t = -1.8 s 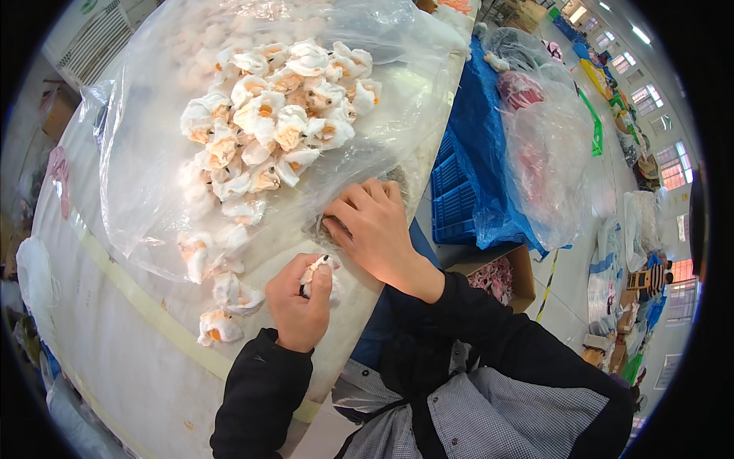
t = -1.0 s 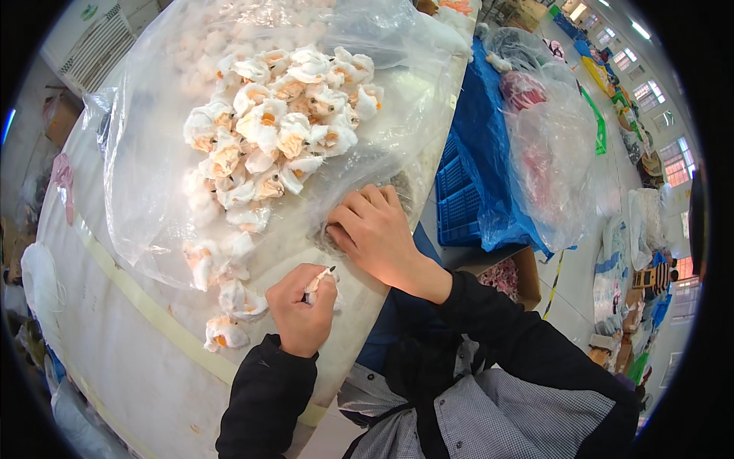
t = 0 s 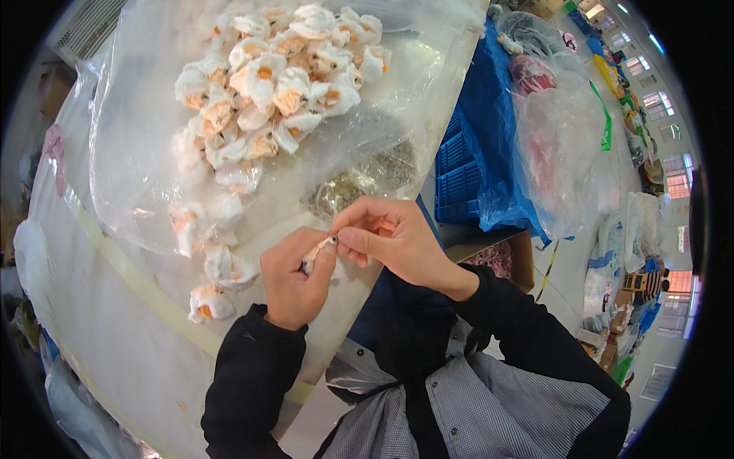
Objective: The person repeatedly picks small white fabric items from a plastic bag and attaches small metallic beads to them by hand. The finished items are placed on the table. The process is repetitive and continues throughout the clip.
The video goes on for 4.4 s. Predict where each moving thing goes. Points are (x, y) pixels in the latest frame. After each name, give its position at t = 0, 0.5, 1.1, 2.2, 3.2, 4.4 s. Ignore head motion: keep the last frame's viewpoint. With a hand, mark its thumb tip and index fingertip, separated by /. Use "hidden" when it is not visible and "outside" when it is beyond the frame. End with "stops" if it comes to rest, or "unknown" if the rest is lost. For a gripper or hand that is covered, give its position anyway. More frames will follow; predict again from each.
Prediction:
small white and peach fabric toy piece: (319, 255) (325, 258) (330, 264) (324, 232) (327, 266) (309, 255)
left hand: (328, 246)/(331, 241) (333, 249)/(335, 243) (338, 258)/(339, 251) (327, 239)/(311, 208) (341, 260)/(338, 260) (319, 247)/(323, 258)
right hand: (344, 236)/(335, 232) (347, 246)/(347, 240) (348, 255)/(348, 249) (346, 249)/(348, 239) (345, 252)/(348, 245) (349, 200)/(354, 196)

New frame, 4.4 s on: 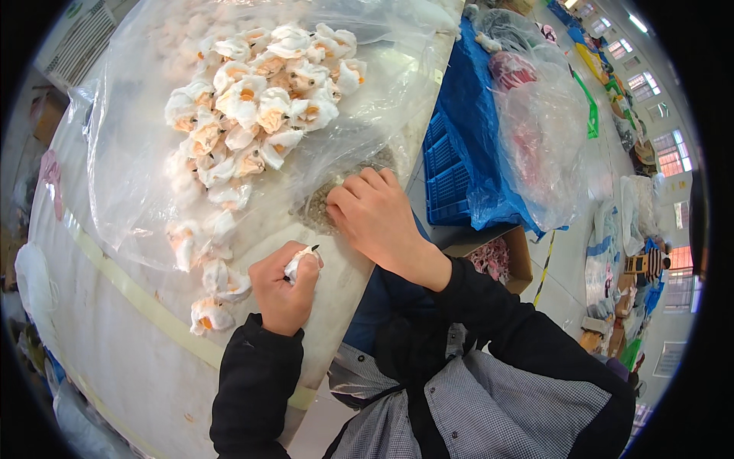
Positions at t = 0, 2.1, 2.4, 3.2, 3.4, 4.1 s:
small white and peach fabric toy piece: (300, 264) (311, 276) (322, 281) hidden hidden hidden
left hand: (309, 256)/(314, 266) (323, 268)/(320, 270) (332, 275)/(329, 275) (137, 190)/(121, 149) (144, 295)/(140, 286) (210, 318)/(206, 306)
right hand: (336, 209)/(339, 205) (329, 266)/(333, 260) (336, 270)/(343, 265) (324, 286)/(319, 281) stops

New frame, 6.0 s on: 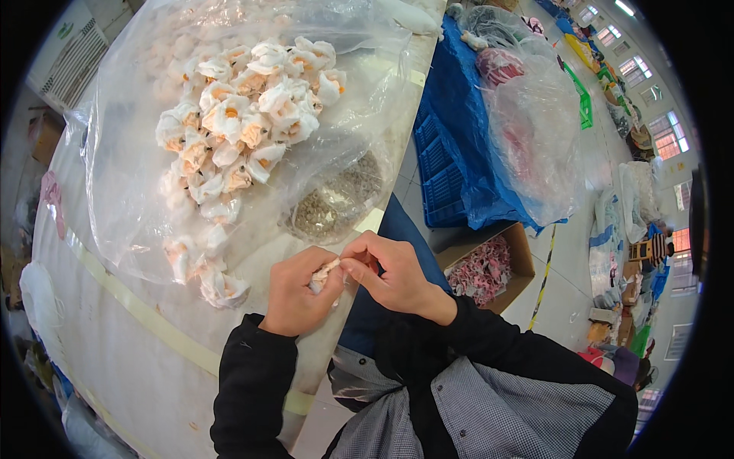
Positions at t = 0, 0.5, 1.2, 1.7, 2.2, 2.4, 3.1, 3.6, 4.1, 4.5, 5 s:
small white and peach fabric toy piece: (325, 275) (314, 271) (293, 255) (289, 254) (288, 256) (287, 258) (295, 260) (292, 262) (298, 261) (302, 264) (310, 272)
left hand: (342, 271)/(337, 265) (330, 267)/(328, 259) (298, 242)/(296, 239) (295, 243)/(292, 240) (295, 245)/(296, 243) (301, 246)/(300, 245) (305, 252)/(305, 250) (304, 253)/(304, 251) (309, 253)/(308, 253) (314, 259)/(313, 254) (320, 266)/(320, 257)
right hand: (344, 264)/(346, 258) (337, 265)/(342, 260) (318, 196)/(321, 194) (307, 229)/(299, 220) (312, 237)/(297, 228) (313, 239)/(301, 232) (318, 248)/(312, 240) (318, 248)/(306, 239) (325, 247)/(323, 241) (327, 253)/(329, 246) (333, 261)/(327, 254)

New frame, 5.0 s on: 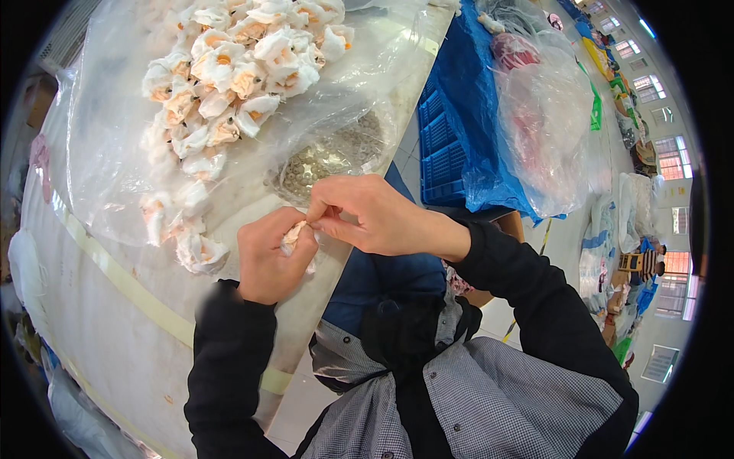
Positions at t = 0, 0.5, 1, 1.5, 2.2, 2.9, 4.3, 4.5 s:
small white and peach fabric toy piece: (296, 239) (301, 236) (303, 204) (291, 201) (285, 210) (287, 214) (296, 219) (297, 223)
left hand: (307, 232)/(309, 223) (307, 227)/(307, 219) (302, 232)/(273, 179) (283, 220)/(256, 180) (292, 229)/(281, 194) (298, 224)/(288, 203) (298, 225)/(303, 198) (298, 228)/(304, 197)
right hand: (323, 228)/(317, 220) (323, 228)/(323, 219) (322, 199)/(327, 195) (318, 200)/(330, 204) (313, 207)/(323, 208) (308, 220)/(313, 209) (318, 225)/(319, 213) (317, 224)/(320, 211)

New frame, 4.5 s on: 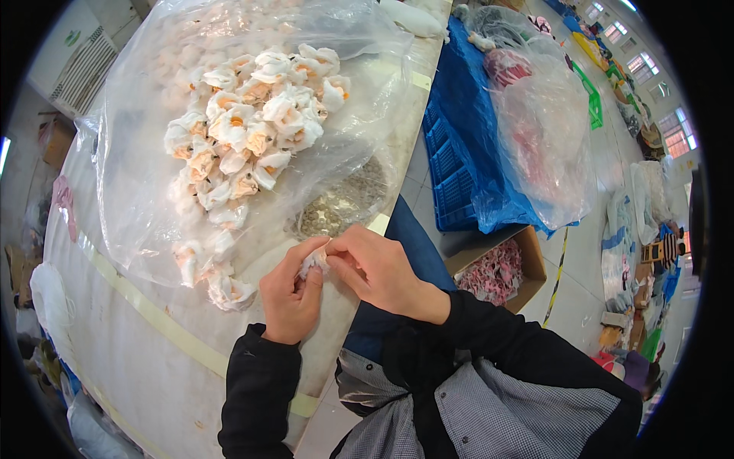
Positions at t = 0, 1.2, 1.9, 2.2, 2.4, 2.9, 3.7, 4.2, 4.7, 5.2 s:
small white and peach fabric toy piece: (314, 263) (312, 271) (305, 272) (301, 273) (298, 273) (310, 279) (309, 281) (306, 280) (306, 281) (298, 284)
left hand: (316, 267)/(320, 240) (320, 269)/(319, 260) (307, 264)/(304, 264) (302, 263)/(299, 264) (299, 261)/(297, 263) (311, 273)/(309, 266) (314, 272)/(312, 269) (311, 275)/(308, 267) (311, 277)/(309, 267) (302, 278)/(300, 271)
right hand: (332, 263)/(334, 252) (324, 258)/(330, 249) (385, 263)/(385, 259) (375, 266)/(379, 263) (375, 266)/(379, 262) (382, 278)/(378, 278) (323, 261)/(321, 261) (322, 267)/(323, 261) (318, 271)/(321, 265) (313, 272)/(310, 263)

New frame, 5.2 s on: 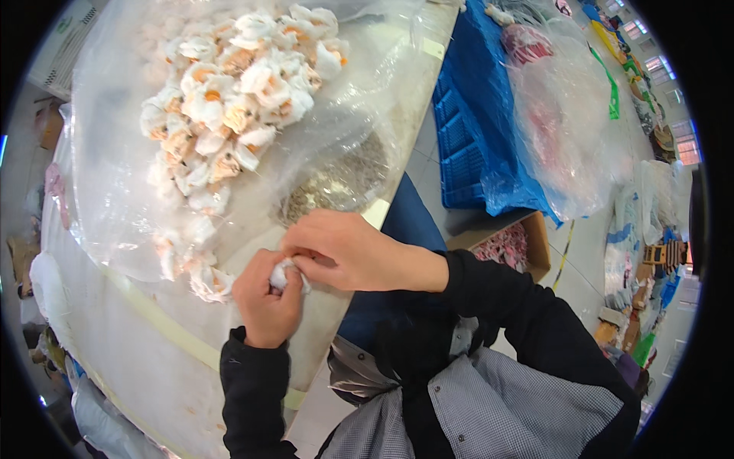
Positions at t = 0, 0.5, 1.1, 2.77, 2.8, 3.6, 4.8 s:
small white and peach fabric toy piece: (286, 275) (217, 237) hidden hidden hidden hidden hidden
small white and peach fabric toy piece: (167, 252) (167, 252) (167, 252) (295, 238) (294, 239) (294, 242) (309, 266)
left hand: (290, 267)/(289, 259) (221, 230)/(212, 221) (133, 326)/(134, 313) (287, 253)/(274, 220) (286, 252)/(274, 221) (298, 260)/(266, 219) (327, 270)/(318, 244)
right hand: (300, 264)/(297, 254) (306, 275)/(332, 278) (291, 268)/(311, 272) (308, 246)/(307, 229) (307, 245)/(306, 229) (304, 242)/(310, 240) (320, 260)/(325, 256)

